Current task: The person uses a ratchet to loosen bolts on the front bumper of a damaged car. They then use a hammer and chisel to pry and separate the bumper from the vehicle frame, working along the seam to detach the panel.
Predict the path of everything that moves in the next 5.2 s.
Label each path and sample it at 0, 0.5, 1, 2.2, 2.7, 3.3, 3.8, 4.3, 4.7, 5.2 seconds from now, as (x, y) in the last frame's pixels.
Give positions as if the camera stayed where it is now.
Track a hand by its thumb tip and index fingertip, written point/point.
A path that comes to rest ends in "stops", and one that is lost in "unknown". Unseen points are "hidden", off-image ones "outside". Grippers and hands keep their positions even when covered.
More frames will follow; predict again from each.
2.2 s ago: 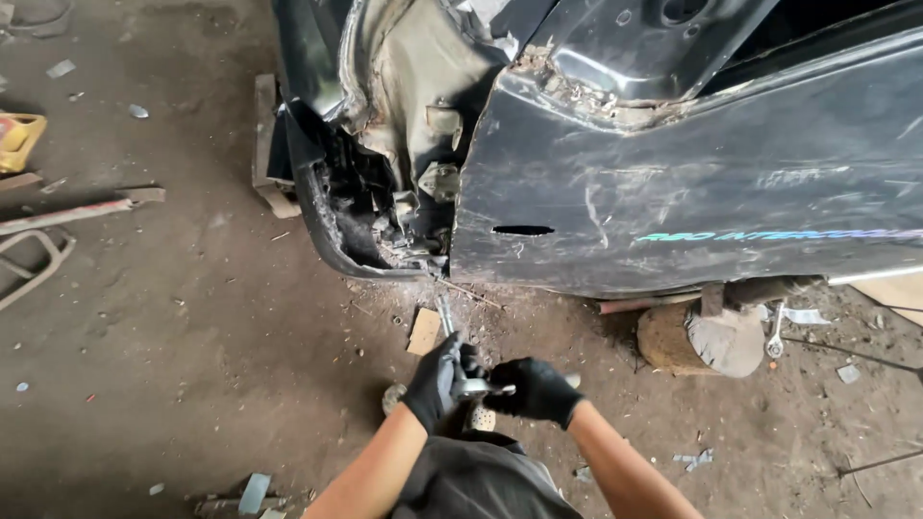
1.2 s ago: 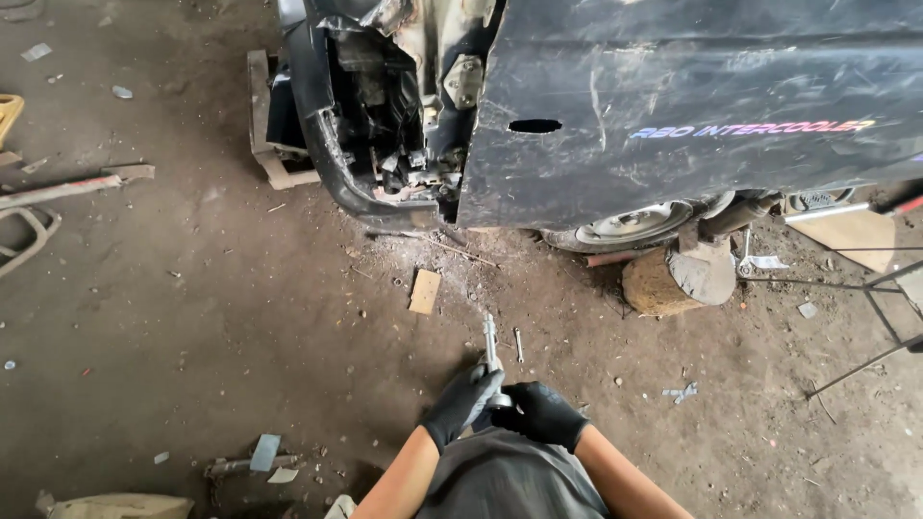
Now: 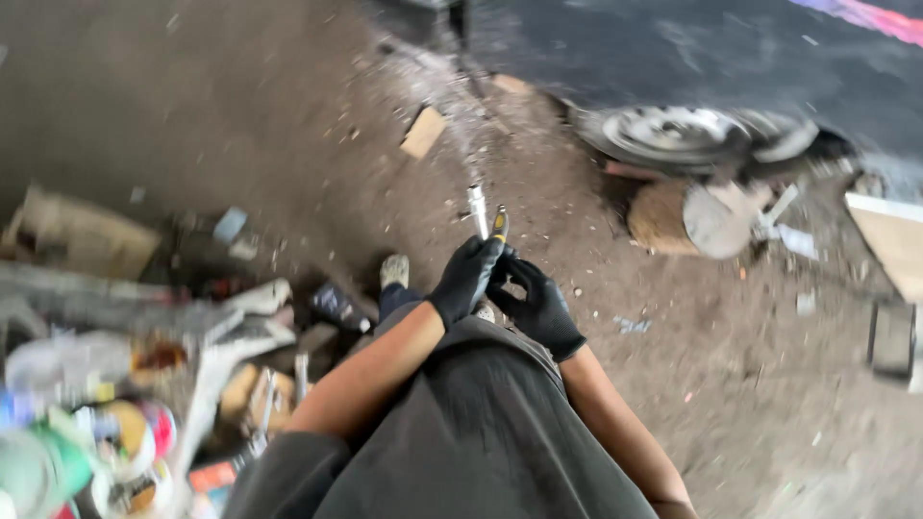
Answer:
ratchet wrench with socket extension and yellow-black grip: (489, 245) (503, 242) (709, 314) outside outside outside outside stops
left hand: (492, 245)/(499, 254) (511, 264)/(514, 267) (676, 332)/(667, 335) (895, 372)/(892, 373) (897, 342)/(903, 340) outside outside outside outside outside
right hand: (484, 298)/(487, 267) (527, 303)/(524, 280) (733, 369)/(725, 359) outside outside outside outside outside outside outside

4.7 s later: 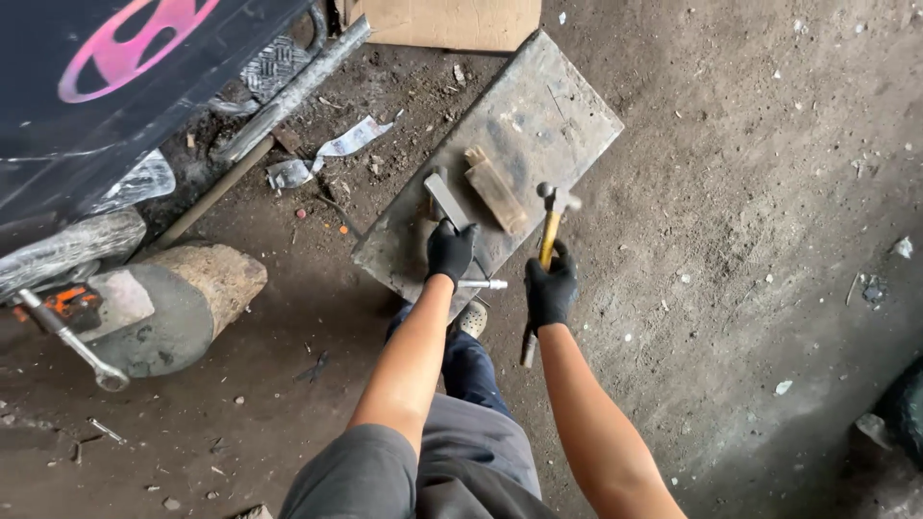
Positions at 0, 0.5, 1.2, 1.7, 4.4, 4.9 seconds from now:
ball-peen hammer with yellow handle: (548, 242) (454, 452) outside outside outside outside
flat steel chisel bar: (454, 218) (317, 376) outside outside outside hidden
left hand: (474, 228)/(460, 227) (400, 309)/(401, 280) outside outside outside unknown
right hand: (535, 262)/(556, 243) (523, 379)/(522, 346) (348, 496)/(352, 476) (281, 493)/(299, 481) outside/(64, 508) outside

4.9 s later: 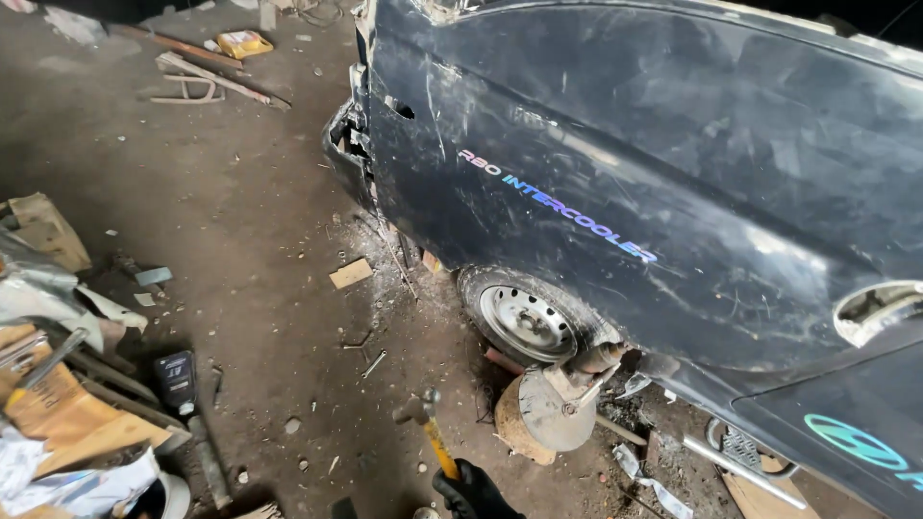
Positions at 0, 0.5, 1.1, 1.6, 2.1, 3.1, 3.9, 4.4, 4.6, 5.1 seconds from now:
ball-peen hammer with yellow handle: (440, 450) (412, 305) (325, 216) (231, 211) (224, 148) (85, 64) (103, 44) (114, 50) (123, 62) (153, 79)
flat steel chisel bar: hidden hidden (260, 251) (146, 223) (137, 136) (102, 114) (169, 99) (189, 75) (196, 91) (212, 83)
right hand: (437, 484)/(445, 490) (402, 320)/(407, 327) (324, 238)/(328, 240) (232, 224)/(239, 231) (224, 160)/(229, 167) (103, 70)/(107, 77) (115, 36)/(117, 43) (133, 42)/(135, 49) (142, 53)/(143, 61) (161, 69)/(165, 77)

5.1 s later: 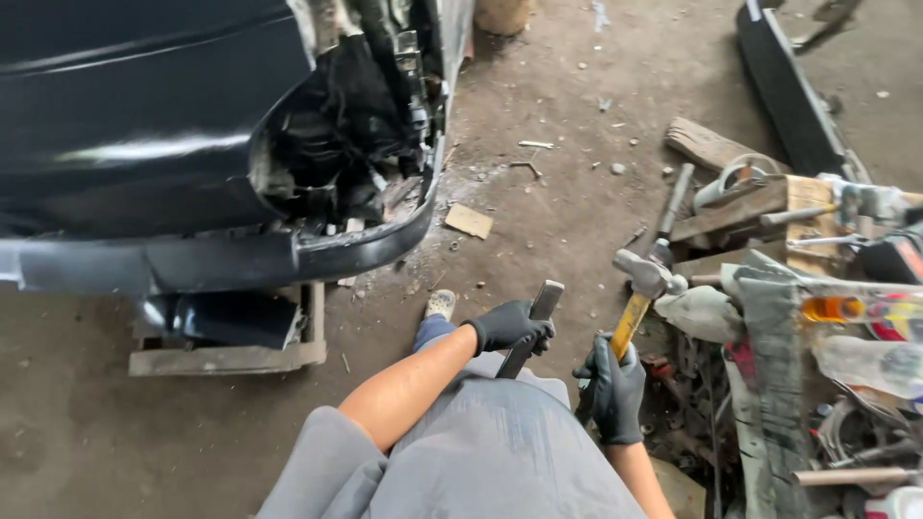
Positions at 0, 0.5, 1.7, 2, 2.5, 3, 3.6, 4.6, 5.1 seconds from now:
ball-peen hammer with yellow handle: (627, 324) (523, 275) (481, 119) (480, 104) (481, 98) (486, 100) (456, 113) (380, 63) (386, 97)
flat steel chisel bar: (529, 330) (460, 296) (447, 171) (451, 164) (462, 163) (448, 148) outside outside outside
left hand: (549, 326)/(548, 332) (474, 297)/(475, 305) (456, 167)/(453, 181) (460, 162)/(453, 176) (470, 163)/(464, 173) (454, 144)/(451, 144) outside outside outside
right hand: (601, 342)/(598, 340) (505, 292)/(505, 294) (476, 137)/(474, 145) (478, 122)/(477, 131) (481, 115)/(479, 124) (484, 118)/(482, 126) (448, 131)/(443, 138) (375, 75)/(380, 50) (371, 114)/(378, 97)

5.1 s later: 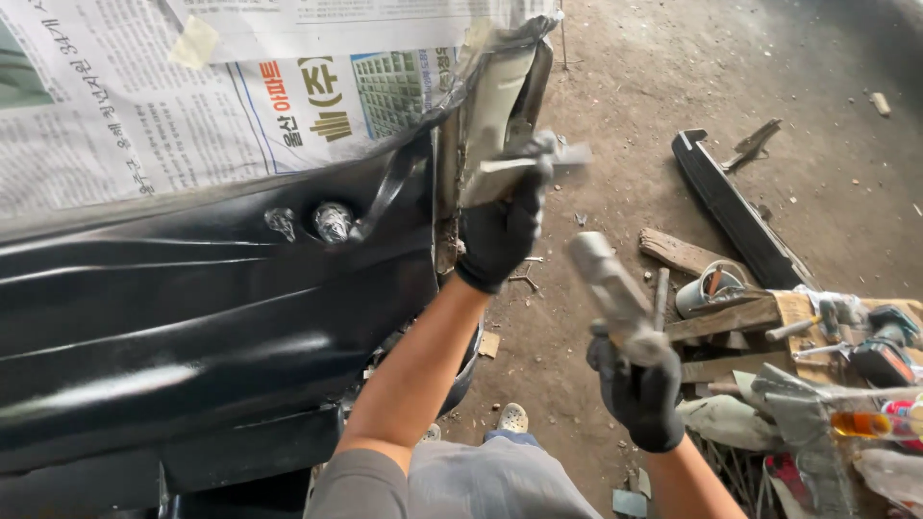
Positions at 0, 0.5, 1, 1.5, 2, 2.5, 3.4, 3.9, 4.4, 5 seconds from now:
ball-peen hammer with yellow handle: (625, 329) (608, 341) (562, 331) (505, 307) (482, 342) (560, 314) (540, 325) (538, 319) (517, 392) (539, 325)
flat steel chisel bar: (528, 163) (549, 165) (539, 141) (508, 133) (513, 124) (517, 122) (515, 129) (506, 121) (513, 112) (516, 134)
left hand: (545, 175)/(545, 157) (529, 97)/(553, 114) (507, 73)/(537, 78) (497, 80)/(527, 83) (505, 73)/(525, 74) (508, 76)/(530, 74) (508, 81)/(535, 69) (498, 70)/(528, 59) (502, 39)/(533, 48) (520, 82)/(540, 78)
right hand: (605, 346)/(611, 328) (597, 364)/(586, 339) (541, 341)/(574, 314) (509, 318)/(524, 298) (486, 341)/(503, 315) (549, 329)/(563, 310) (526, 326)/(544, 311) (523, 320)/(542, 302) (505, 347)/(528, 327) (530, 331)/(541, 318)

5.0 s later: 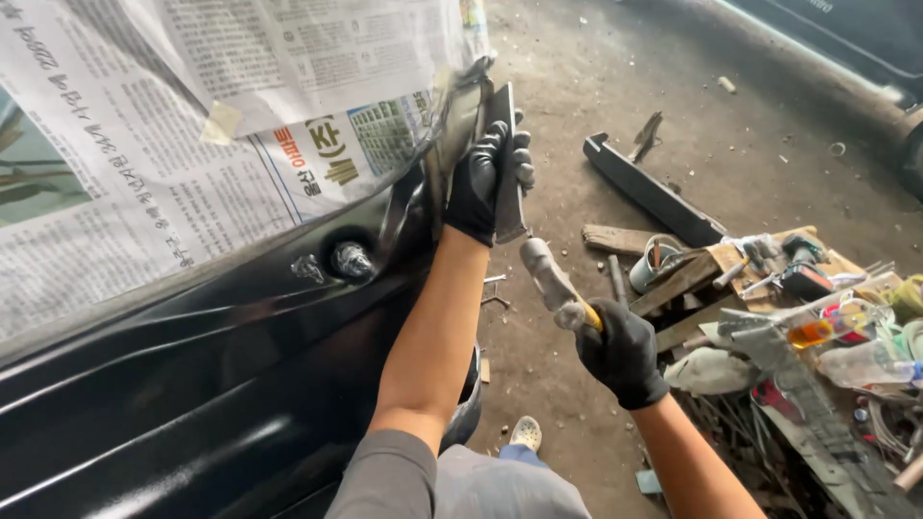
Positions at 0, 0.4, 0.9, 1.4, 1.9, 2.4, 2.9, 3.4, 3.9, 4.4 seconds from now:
ball-peen hammer with yellow handle: (584, 311) (579, 317) (567, 277) (563, 293) (582, 333) (576, 303) (585, 272) (596, 257) (585, 254) (642, 281)
flat steel chisel bar: (506, 161) (500, 150) (498, 144) (505, 187) (516, 221) (531, 255) (541, 239) (515, 151) (497, 153) (497, 137)
left hand: (500, 120)/(515, 113) (489, 114)/(504, 102) (484, 104)/(504, 99) (509, 149)/(523, 155) (521, 184)/(536, 182) (532, 232)/(539, 231) (539, 212)/(508, 196) (518, 119)/(487, 111) (495, 114)/(483, 111) (481, 97)/(494, 115)
right hand: (577, 319)/(584, 305) (571, 322)/(578, 305) (559, 293)/(575, 272) (561, 294)/(571, 297) (581, 349)/(563, 351) (583, 307)/(566, 319) (586, 290)/(573, 289) (608, 266)/(585, 275) (579, 267)/(577, 241) (625, 266)/(603, 267)

